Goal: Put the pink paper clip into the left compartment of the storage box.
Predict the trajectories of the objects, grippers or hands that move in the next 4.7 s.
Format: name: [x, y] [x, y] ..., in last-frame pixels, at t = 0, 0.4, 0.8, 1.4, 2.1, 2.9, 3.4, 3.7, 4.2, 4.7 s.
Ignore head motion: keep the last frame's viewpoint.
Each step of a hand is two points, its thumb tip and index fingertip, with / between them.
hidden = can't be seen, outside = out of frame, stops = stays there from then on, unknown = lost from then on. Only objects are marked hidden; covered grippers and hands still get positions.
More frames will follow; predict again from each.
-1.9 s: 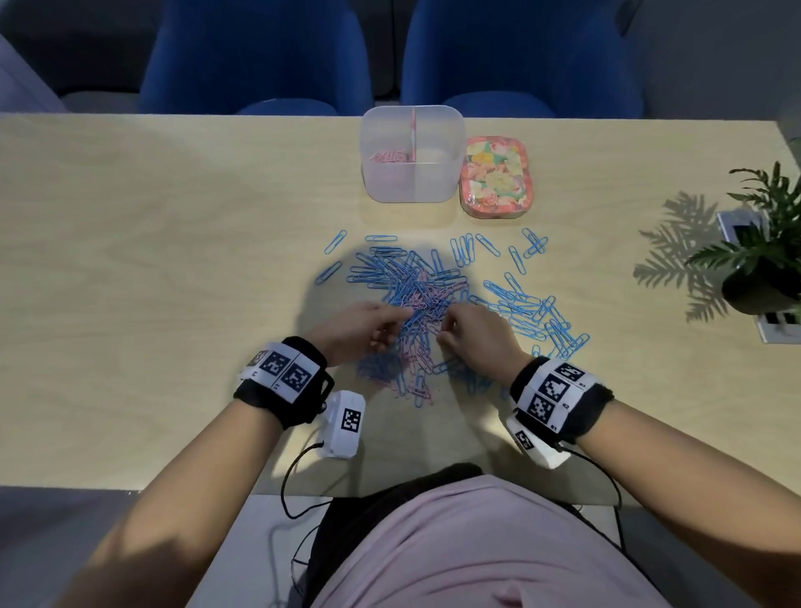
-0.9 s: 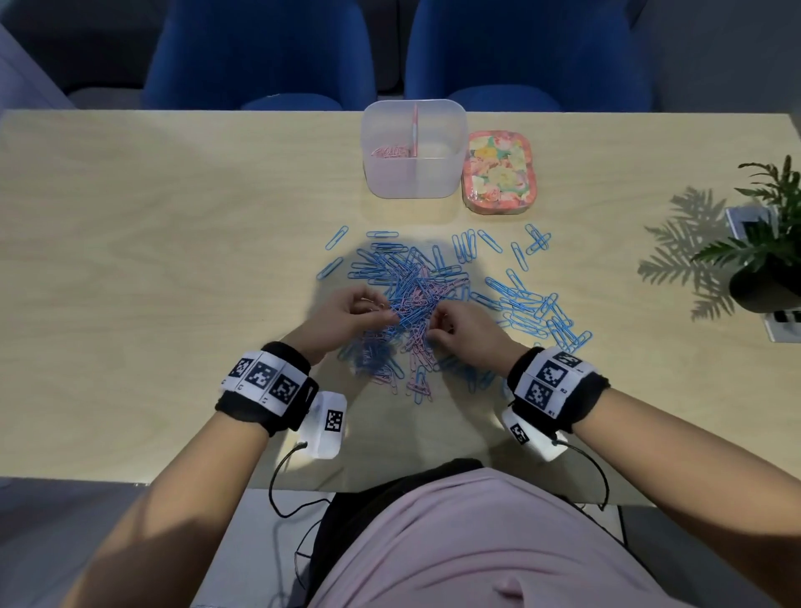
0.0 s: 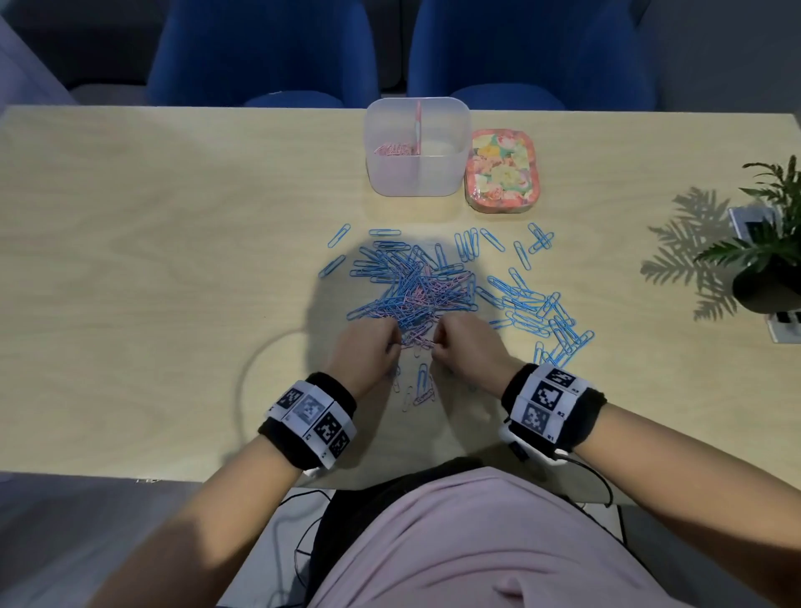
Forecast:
pink paper clip: [418, 345] [458, 262] [406, 133] hidden hidden hidden hidden hidden hidden hidden
left hand: [396, 339]/[397, 338] [394, 346]/[399, 342] [390, 342]/[392, 344] [406, 163]/[399, 167] [408, 184]/[414, 184] [400, 368]/[401, 357] [406, 348]/[413, 345] [420, 334]/[418, 342] [420, 292]/[408, 313] [359, 318]/[362, 317]
right hand: [440, 342]/[442, 341] [456, 261]/[458, 273] [403, 123]/[394, 117] [456, 330]/[453, 329] [452, 353]/[448, 354] [477, 333]/[481, 331] [491, 336]/[485, 336] [469, 368]/[474, 364] [434, 318]/[435, 320] [460, 284]/[462, 289]

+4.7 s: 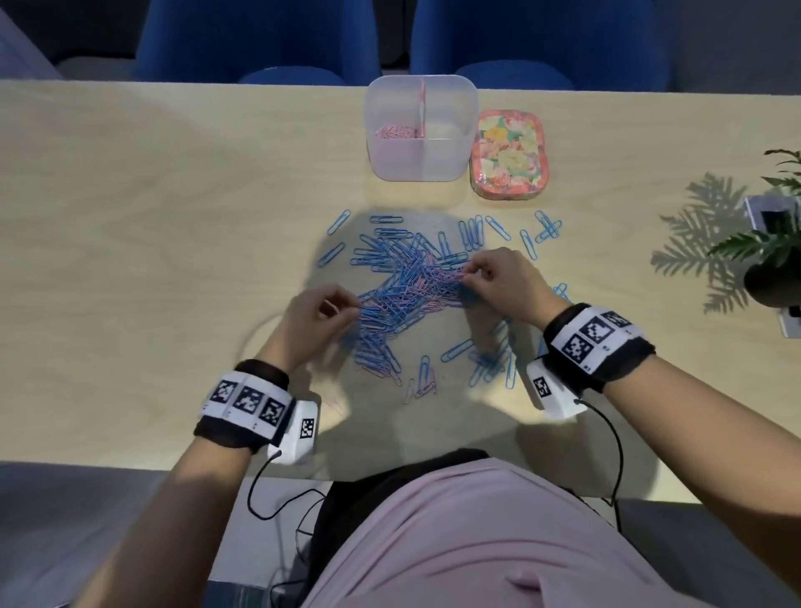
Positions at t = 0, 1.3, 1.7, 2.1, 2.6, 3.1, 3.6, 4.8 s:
left hand: [358, 310]/[361, 309] [385, 359]/[384, 348] [430, 371]/[412, 358] [419, 356]/[419, 354] [378, 355]/[361, 357] [382, 368]/[376, 359] [397, 336]/[388, 333] [352, 286]/[356, 283]
right hand: [463, 275]/[464, 280] [420, 357]/[416, 351] [491, 305]/[487, 309] [448, 334]/[460, 331] [409, 350]/[412, 360] [414, 354]/[421, 364] [400, 378]/[412, 379] [385, 99]/[403, 107]

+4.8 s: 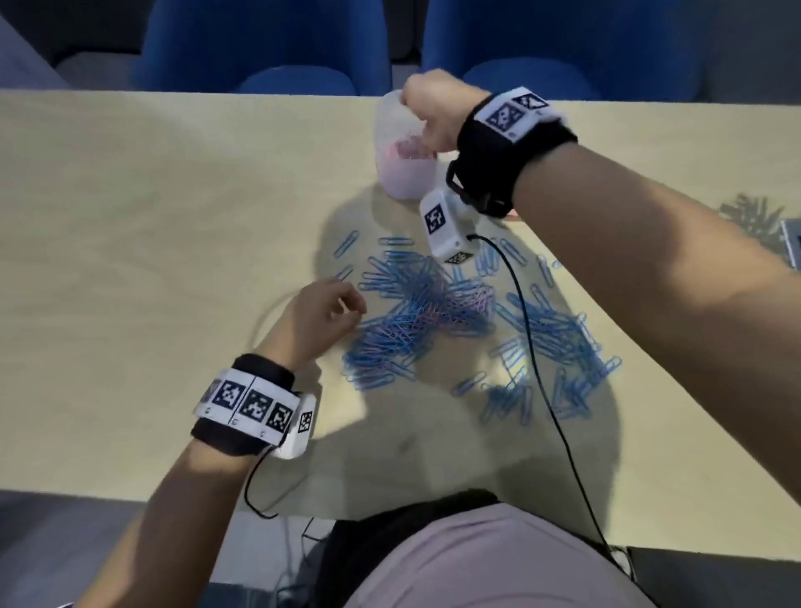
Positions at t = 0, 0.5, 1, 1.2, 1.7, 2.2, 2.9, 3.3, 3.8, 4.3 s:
left hand: [359, 316]/[363, 314] [362, 358]/[360, 347] [342, 337]/[340, 328] [364, 372]/[351, 367] [357, 370]/[354, 363] [350, 339]/[363, 344] [367, 365]/[364, 361] [375, 363]/[375, 362] [393, 337]/[384, 349] [401, 363]/[388, 367]
right hand: [396, 121]/[414, 128] [391, 367]/[380, 367] [422, 373]/[417, 375] [379, 359]/[376, 353] [401, 339]/[402, 340] [442, 320]/[453, 343] [435, 378]/[439, 380] [406, 402]/[411, 407] [429, 425]/[435, 431] [444, 320]/[446, 319]

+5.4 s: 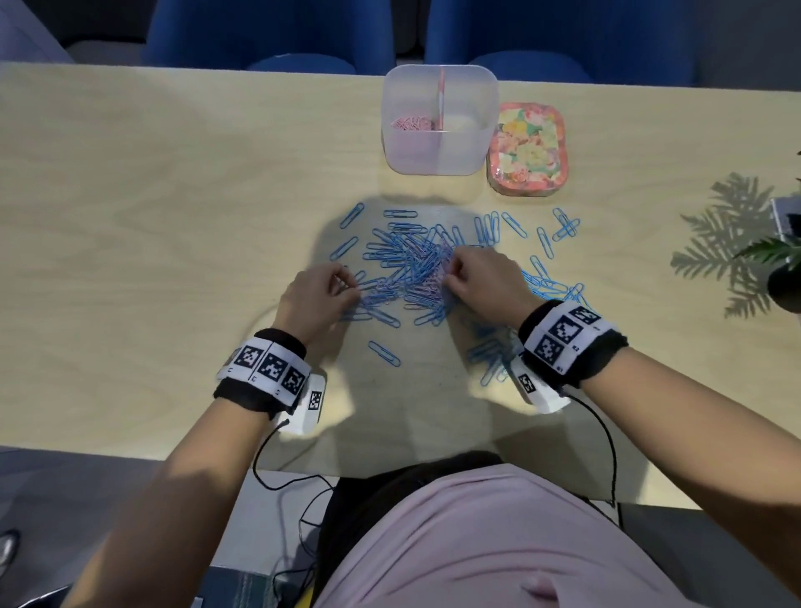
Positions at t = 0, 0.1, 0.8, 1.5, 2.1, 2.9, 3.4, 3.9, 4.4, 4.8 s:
left hand: [364, 290]/[354, 287] [371, 295]/[366, 291] [379, 293]/[373, 291] [348, 303]/[342, 299] [371, 293]/[366, 298] [392, 296]/[392, 287] [380, 305]/[375, 303] [351, 276]/[354, 277] [393, 267]/[386, 280] [392, 279]/[387, 277]
right hand: [445, 272]/[453, 275] [436, 277]/[434, 275] [454, 300]/[454, 304] [441, 308]/[442, 314] [436, 317]/[438, 323] [424, 313]/[417, 307] [424, 291]/[419, 293] [427, 263]/[431, 259] [421, 287]/[428, 286] [472, 270]/[469, 265]

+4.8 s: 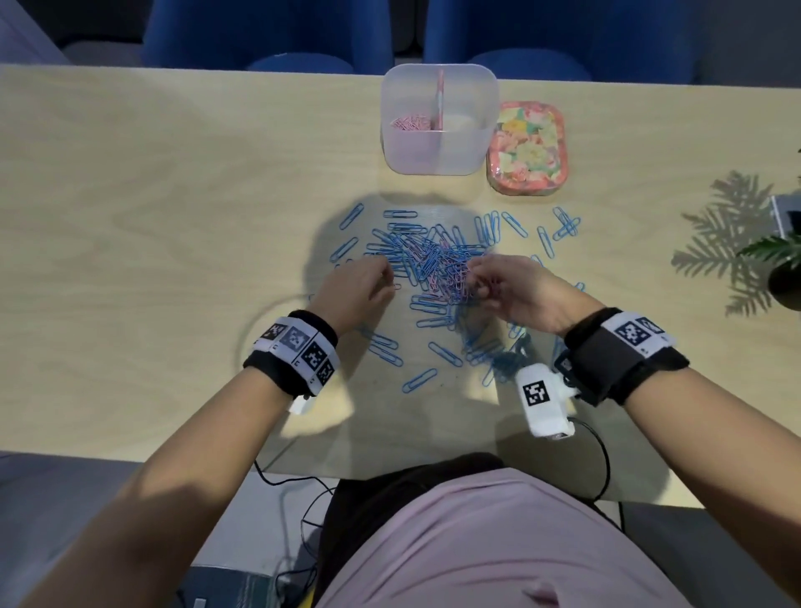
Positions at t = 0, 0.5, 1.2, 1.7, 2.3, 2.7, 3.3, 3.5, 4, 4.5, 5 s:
small bunch of pink paper clips: [491, 288] [484, 222] [475, 125] hidden hidden hidden hidden hidden hidden hidden hidden
left hand: [393, 280]/[387, 278] [397, 246]/[392, 248] [382, 88]/[399, 73] [397, 249]/[398, 244] [412, 252]/[409, 246] [395, 244]/[395, 241] [408, 258]/[405, 254] [400, 246]/[403, 248] [443, 233]/[442, 251] [425, 246]/[420, 251] [435, 255]/[418, 272]
right hand: [473, 270]/[469, 265] [437, 272]/[437, 272] [476, 110]/[464, 105] [420, 81]/[411, 81] [467, 250]/[454, 254] [453, 237]/[456, 238] [439, 263]/[441, 261] [432, 265]/[432, 261] [490, 221]/[483, 240] [472, 230]/[464, 230] [476, 236]/[477, 247]

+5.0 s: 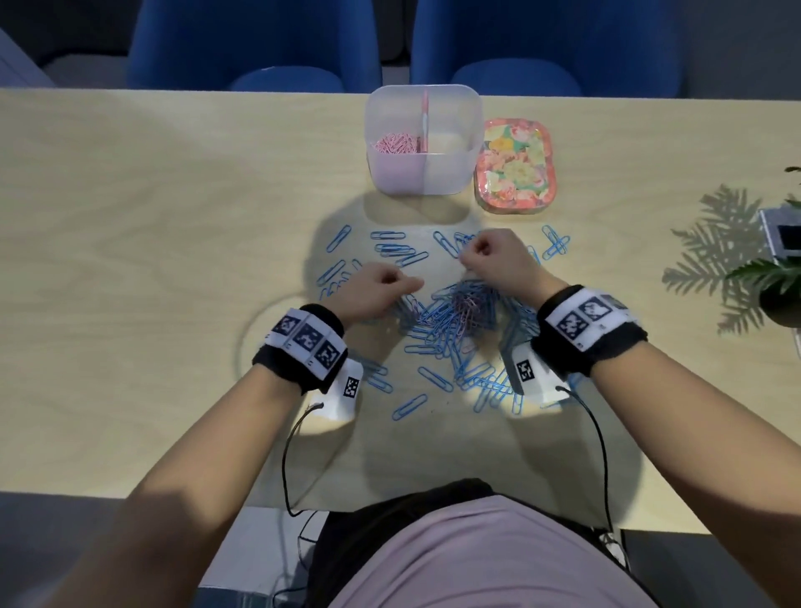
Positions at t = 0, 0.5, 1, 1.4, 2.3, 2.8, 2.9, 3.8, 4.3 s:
left hand: [423, 279]/[407, 296] [405, 302]/[397, 316] [421, 284]/[429, 290] [428, 299]/[417, 296] [424, 284]/[422, 288] [449, 308]/[443, 301] [447, 305]/[440, 302] [400, 120]/[412, 115] [424, 309]/[412, 296]
right hand: [465, 258]/[466, 270] [459, 315]/[471, 317] [518, 289]/[509, 279] [496, 269]/[517, 291] [493, 259]/[500, 273] [509, 271]/[513, 274] [515, 276]/[500, 267] [472, 213]/[465, 205] [405, 100]/[398, 96]

